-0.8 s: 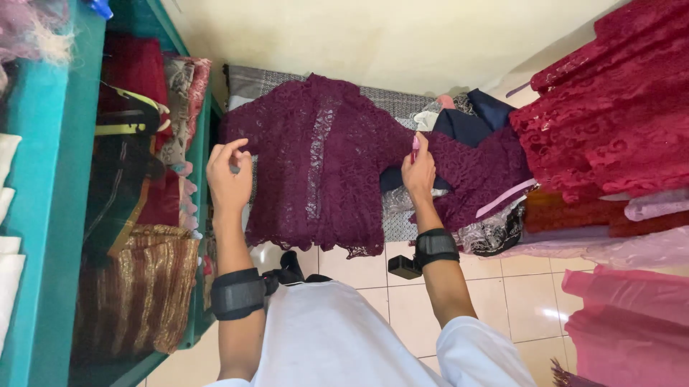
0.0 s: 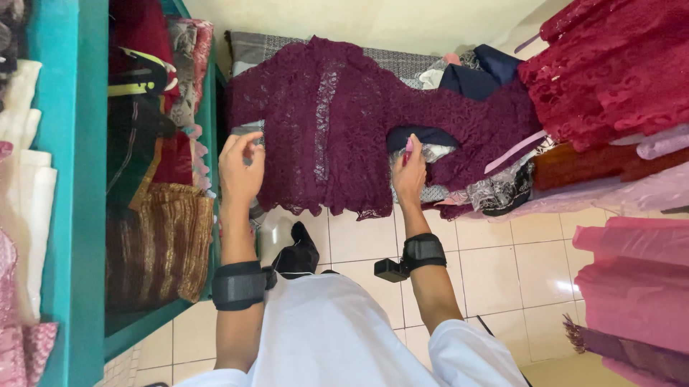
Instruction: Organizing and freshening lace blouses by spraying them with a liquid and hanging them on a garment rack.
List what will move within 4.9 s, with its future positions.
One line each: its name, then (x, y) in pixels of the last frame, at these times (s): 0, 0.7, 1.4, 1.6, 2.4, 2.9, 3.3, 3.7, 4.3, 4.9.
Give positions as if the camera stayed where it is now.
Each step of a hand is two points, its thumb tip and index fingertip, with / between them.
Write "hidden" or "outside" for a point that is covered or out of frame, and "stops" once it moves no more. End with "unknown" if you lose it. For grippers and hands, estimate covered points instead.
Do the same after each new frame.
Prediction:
small pink spray bottle: (407, 151) (405, 205) (407, 233) (410, 238) (391, 235) (357, 240) (329, 241) (326, 236) (333, 226) (341, 195)
left hand: (259, 147)/(260, 135) (261, 196)/(263, 184) (266, 203)/(270, 191) (269, 206)/(272, 194) (275, 229)/(274, 215) (272, 246)/(263, 228) (271, 270)/(264, 252) (267, 267)/(259, 248) (266, 260)/(258, 241) (264, 207)/(257, 189)
right hand: (402, 155)/(414, 134) (400, 206)/(415, 188) (404, 233)/(415, 216) (406, 239)/(416, 221) (386, 237)/(395, 219) (352, 241)/(361, 221) (327, 244)/(333, 222) (323, 241)/(330, 220) (328, 232)/(336, 210) (339, 202)/(346, 177)

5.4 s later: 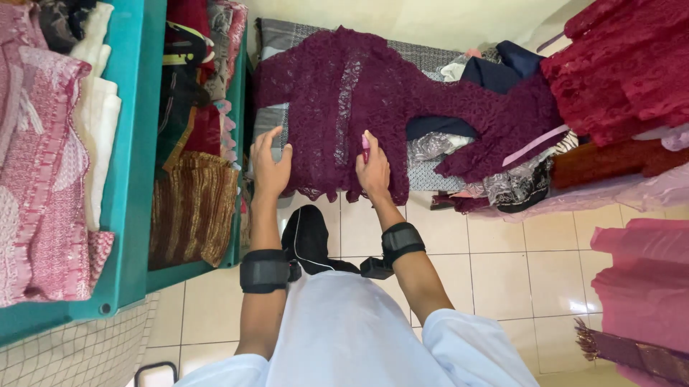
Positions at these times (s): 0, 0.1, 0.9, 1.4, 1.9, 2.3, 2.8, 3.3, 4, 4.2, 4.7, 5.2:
small pink spray bottle: (365, 148) (362, 146) (359, 118) (369, 119) (400, 125) (427, 131) (433, 87) (440, 15) (437, 22) outside stops
left hand: (289, 147)/(281, 128) (288, 145)/(280, 126) (285, 124)/(276, 104) (293, 118)/(285, 100) (299, 117)/(292, 99) (306, 108)/(299, 90) (317, 79)/(311, 62) (329, 34)/(324, 17) (330, 21)/(324, 8) (332, 12)/outside (340, 6)/outside (340, 18)/(331, 10)
right hand: (362, 157)/(367, 131) (360, 153)/(366, 127) (357, 127)/(362, 99) (365, 125)/(371, 98) (394, 133)/(406, 108) (420, 138)/(434, 115) (426, 95)/(439, 71) (431, 27)/outside (422, 30)/(452, 9) (429, 8)/outside (393, 36)/(396, 30) (360, 36)/(361, 28)

